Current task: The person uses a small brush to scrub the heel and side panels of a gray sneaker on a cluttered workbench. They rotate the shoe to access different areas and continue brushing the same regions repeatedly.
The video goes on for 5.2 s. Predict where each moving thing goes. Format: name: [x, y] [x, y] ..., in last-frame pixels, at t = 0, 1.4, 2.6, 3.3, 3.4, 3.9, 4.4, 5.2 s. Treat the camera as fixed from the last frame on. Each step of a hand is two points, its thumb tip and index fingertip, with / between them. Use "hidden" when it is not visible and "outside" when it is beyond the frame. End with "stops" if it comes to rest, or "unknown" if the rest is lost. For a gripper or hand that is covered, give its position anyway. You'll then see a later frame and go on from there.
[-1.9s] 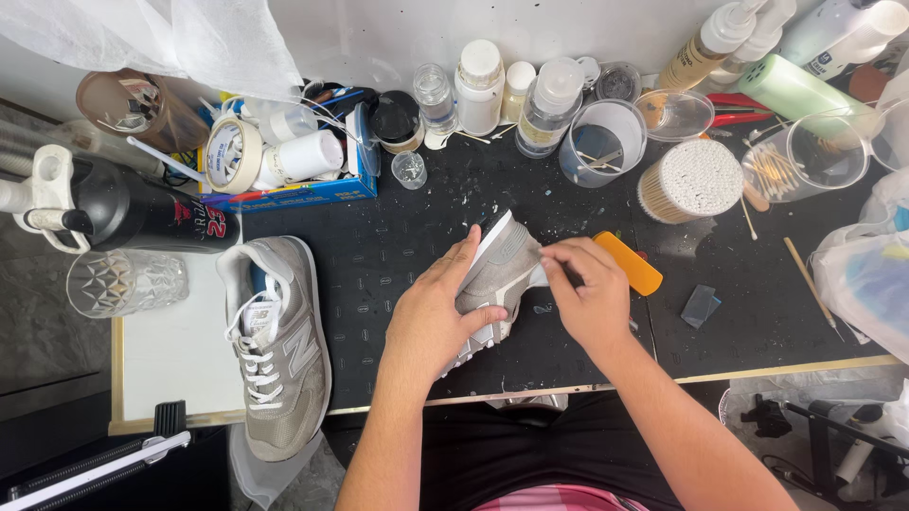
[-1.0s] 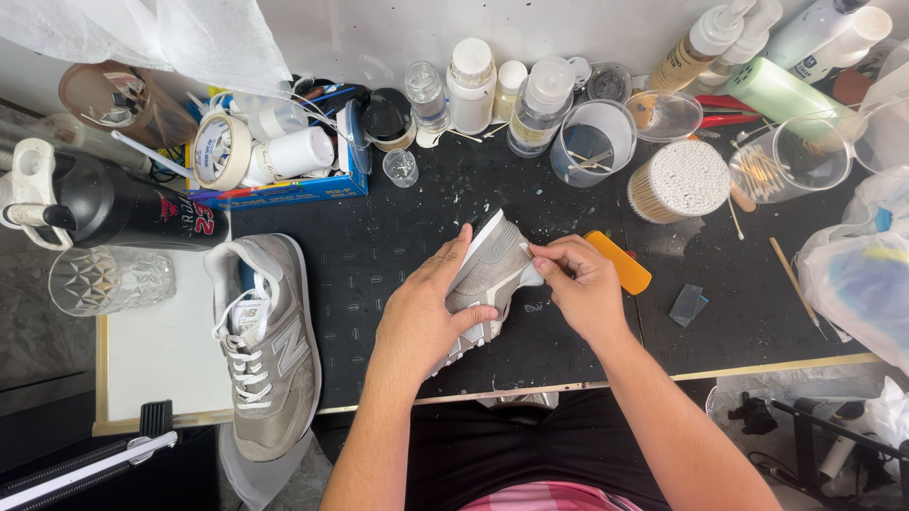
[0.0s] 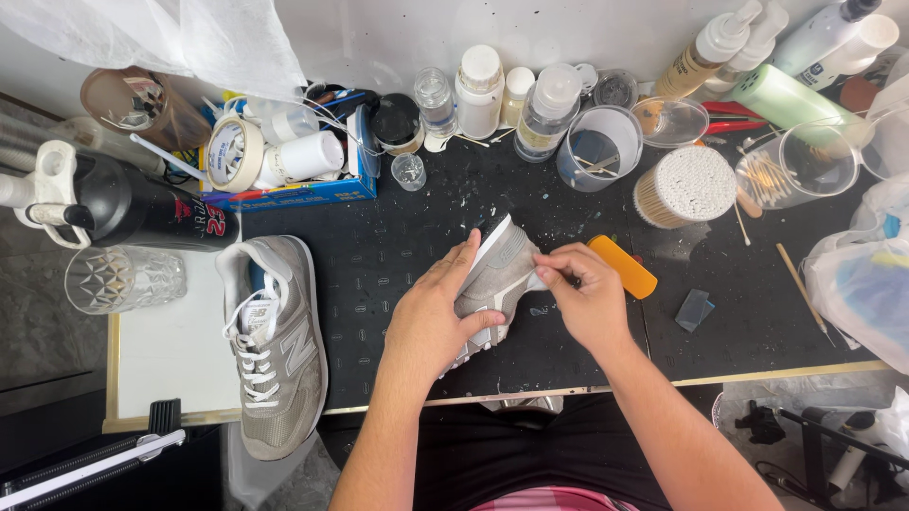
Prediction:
gray New Balance sneaker: [490, 287] [452, 284] [449, 273] [457, 267] stops
slim gray utility knife: [547, 265] [555, 281] [591, 304] [582, 314] [581, 320] [579, 302] [575, 307] [567, 307]
left hand: [506, 325]/[476, 229] [506, 333]/[506, 230] [492, 317]/[488, 305] [523, 327]/[530, 318] [521, 322]/[521, 320] [522, 313]/[522, 318] stops
right hand: [539, 270]/[535, 259] [554, 294]/[551, 275] [554, 287]/[554, 257] [581, 298]/[568, 279] [576, 305]/[562, 287] [566, 309]/[562, 293] [559, 313]/[553, 300] [552, 314]/[549, 304]

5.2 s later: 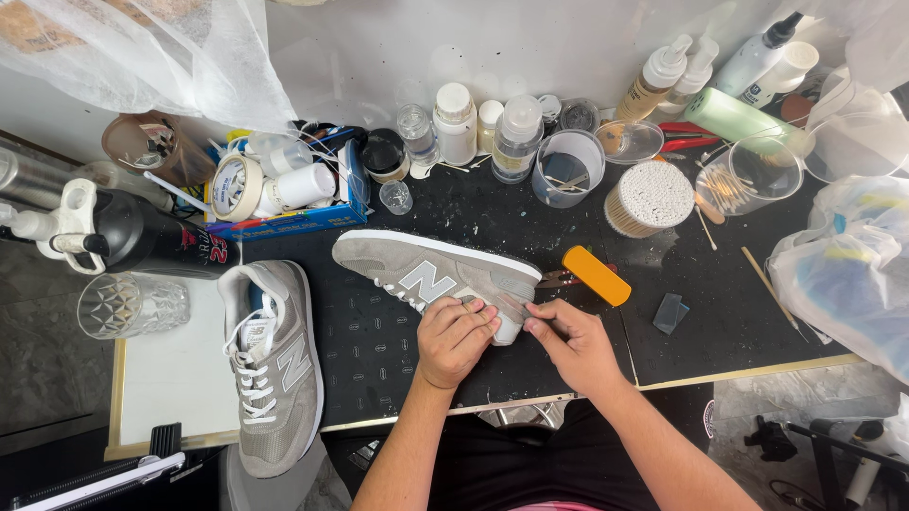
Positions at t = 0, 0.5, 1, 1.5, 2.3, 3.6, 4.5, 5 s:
gray New Balance sneaker: [438, 278] [439, 275] [446, 277] [447, 285] [435, 332] [434, 321] [446, 332] [450, 332]
slim gray utility knife: [543, 317] [546, 315] [574, 308] [570, 302] [573, 298] [576, 303] [565, 311] [565, 314]
left hand: [501, 316]/[495, 321] [499, 319]/[496, 323] [535, 338]/[545, 322] [451, 341]/[444, 248] [436, 346]/[406, 282] [537, 271]/[531, 265] [532, 293]/[524, 283] [528, 290]/[535, 262]
right hand: [529, 324]/[526, 315] [535, 323]/[531, 312] [576, 286]/[560, 281] [559, 295]/[553, 286] [568, 289]/[560, 282] [572, 294]/[561, 283] [554, 317]/[554, 303] [553, 318]/[554, 304]

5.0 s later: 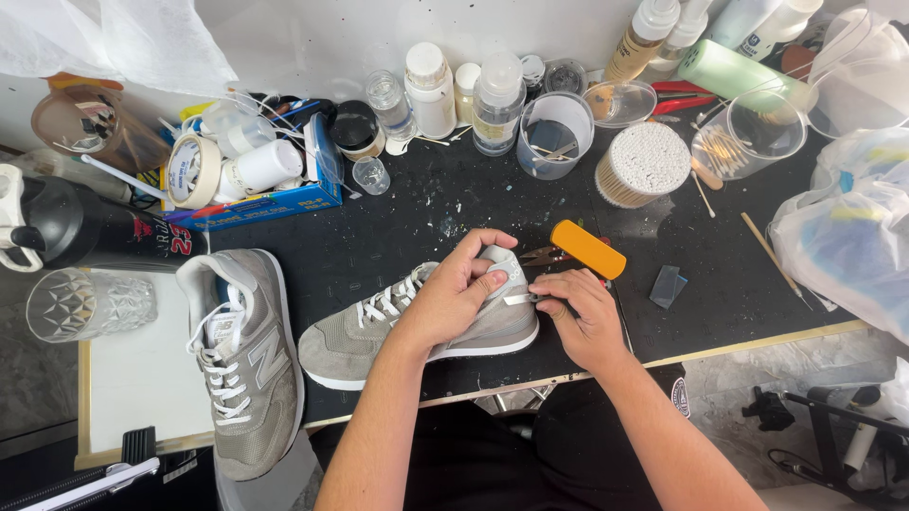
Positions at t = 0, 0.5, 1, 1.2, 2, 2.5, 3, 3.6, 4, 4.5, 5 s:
gray New Balance sneaker: [423, 322] [423, 323] [421, 322] [422, 320] [422, 322] [421, 321] [409, 312] [403, 325] [393, 323] stops
gray New Balance sneaker: [244, 362] [244, 362] [244, 362] [244, 362] [244, 362] [244, 362] [244, 362] [244, 362] [244, 362] [230, 341] [497, 346]
slim gray utility knife: [547, 298] [547, 292] [544, 290] [544, 292] [544, 296] [547, 291] [547, 314] [575, 333] [578, 314] [557, 312] [635, 290]
left hand: [506, 275]/[513, 244] [507, 274]/[516, 244] [506, 276]/[517, 244] [507, 274]/[517, 246] [501, 271]/[513, 243] [504, 266]/[513, 241] [423, 283]/[411, 245] [399, 396]/[338, 341] [337, 401]/[278, 388] [273, 407]/[169, 380] [495, 482]/[423, 372]
right hand: [534, 303]/[535, 289] [535, 298]/[535, 281] [534, 297]/[535, 282] [535, 297]/[535, 282] [533, 308]/[531, 284] [545, 303]/[541, 278] [512, 330]/[529, 292] [534, 308]/[545, 304] [553, 287]/[548, 285] [531, 293]/[538, 299] [589, 332]/[570, 307]

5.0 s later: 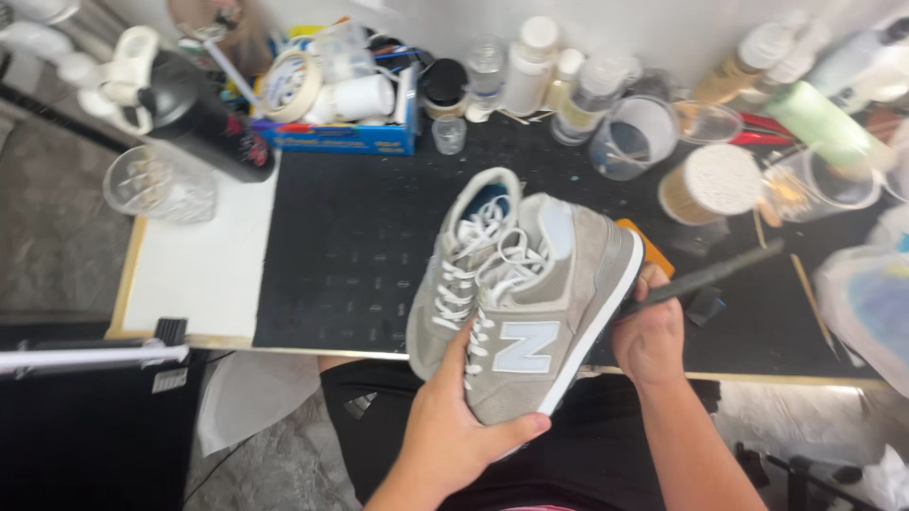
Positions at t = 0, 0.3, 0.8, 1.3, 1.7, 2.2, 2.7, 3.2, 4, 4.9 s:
gray New Balance sneaker: [457, 263] [470, 265] [395, 257] [353, 266] [335, 263] [324, 272] [310, 257] [285, 284] [277, 301] [277, 301]
gray New Balance sneaker: [551, 312] [583, 317] [570, 303] [544, 303] [529, 303] [511, 283] [497, 269] [477, 244] [467, 259] [468, 255]
slim gray utility knife: [703, 277] [734, 282] [709, 280] [688, 274] [672, 288] [705, 287] [659, 276] [632, 262] [653, 242] [641, 230]
left hand: [544, 426]/[477, 321] [497, 332]/[438, 279] [379, 308]/[356, 246] [337, 320]/[309, 243] [319, 308]/[285, 250] [446, 303]/[494, 264] [360, 281]/[314, 190] [362, 276]/[310, 206] [582, 264]/[587, 240] [591, 244]/[594, 238]
right hand: [651, 309]/[631, 286] [648, 282]/[652, 258] [638, 273]/[636, 260] [616, 267]/[623, 281] [599, 276]/[602, 271] [626, 292]/[641, 298] [593, 296]/[623, 301] [566, 282]/[597, 297] [647, 239]/[622, 262] [644, 247]/[629, 233]

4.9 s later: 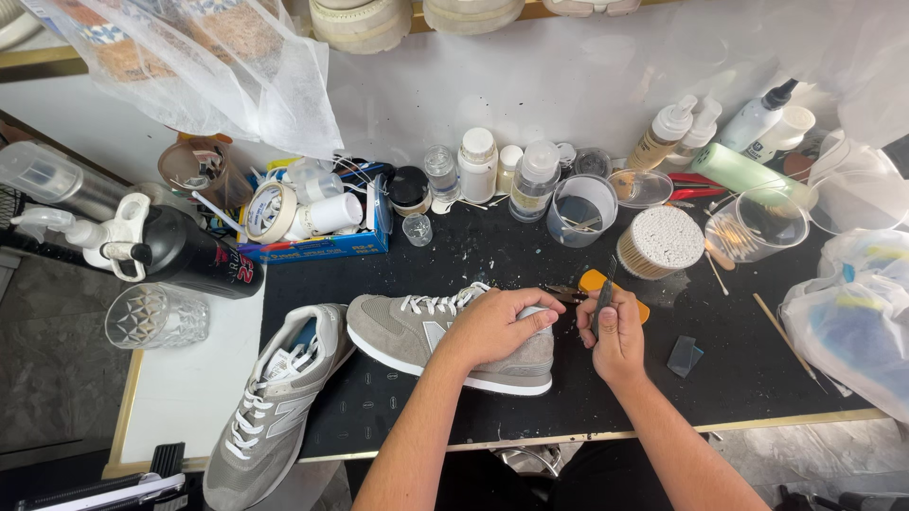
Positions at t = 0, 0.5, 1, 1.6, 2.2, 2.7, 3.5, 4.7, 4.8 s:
slim gray utility knife: [604, 295] [581, 333] [578, 339] [574, 350] [584, 349] [591, 348] stops
left hand: [554, 318]/[558, 310] [550, 308]/[556, 308] [553, 309]/[556, 302] [551, 308]/[557, 304] [561, 346]/[553, 335] [553, 347]/[540, 339] [554, 344]/[540, 338] [551, 335]/[544, 329] [550, 336]/[544, 329]
right hand: [608, 312]/[595, 298] [571, 344]/[572, 323] [573, 345]/[569, 335] [556, 348]/[564, 346] [576, 360]/[575, 349] [565, 370]/[566, 359] stops

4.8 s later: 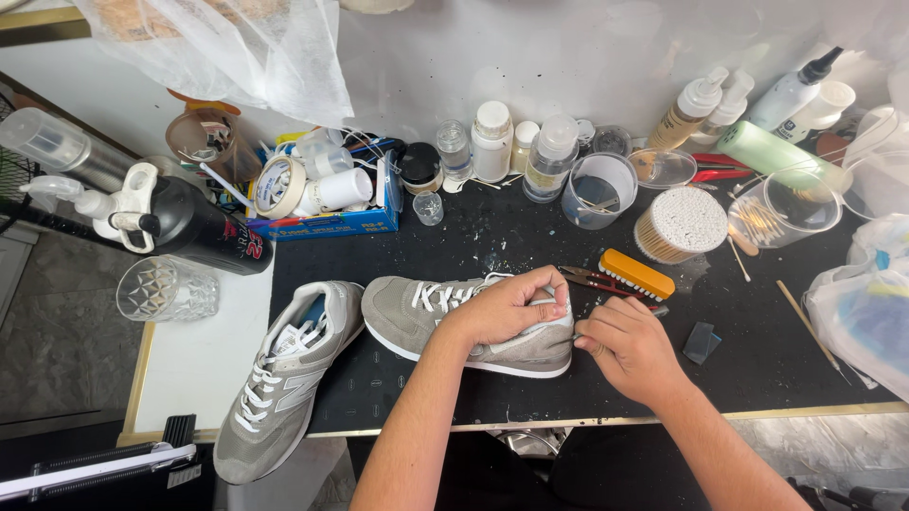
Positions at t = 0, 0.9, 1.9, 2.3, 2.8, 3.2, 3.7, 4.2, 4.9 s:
slim gray utility knife: [611, 326] [611, 332] [611, 330] [607, 330] [622, 326] [629, 299] [616, 300] [623, 290] [622, 289]
left hand: [566, 312]/[560, 305] [568, 309]/[561, 300] [569, 303]/[564, 296] [568, 303]/[563, 296] [567, 301]/[563, 294] [563, 344]/[563, 302] [557, 360]/[560, 310] [562, 363]/[560, 313] [570, 342]/[562, 314]
right hand: [575, 341]/[581, 332] [573, 345]/[580, 335] [572, 343]/[581, 335] [571, 340]/[581, 333] [601, 327]/[604, 320] [617, 305]/[613, 303] [607, 313]/[598, 303] [614, 307]/[606, 297] [614, 308]/[604, 300]

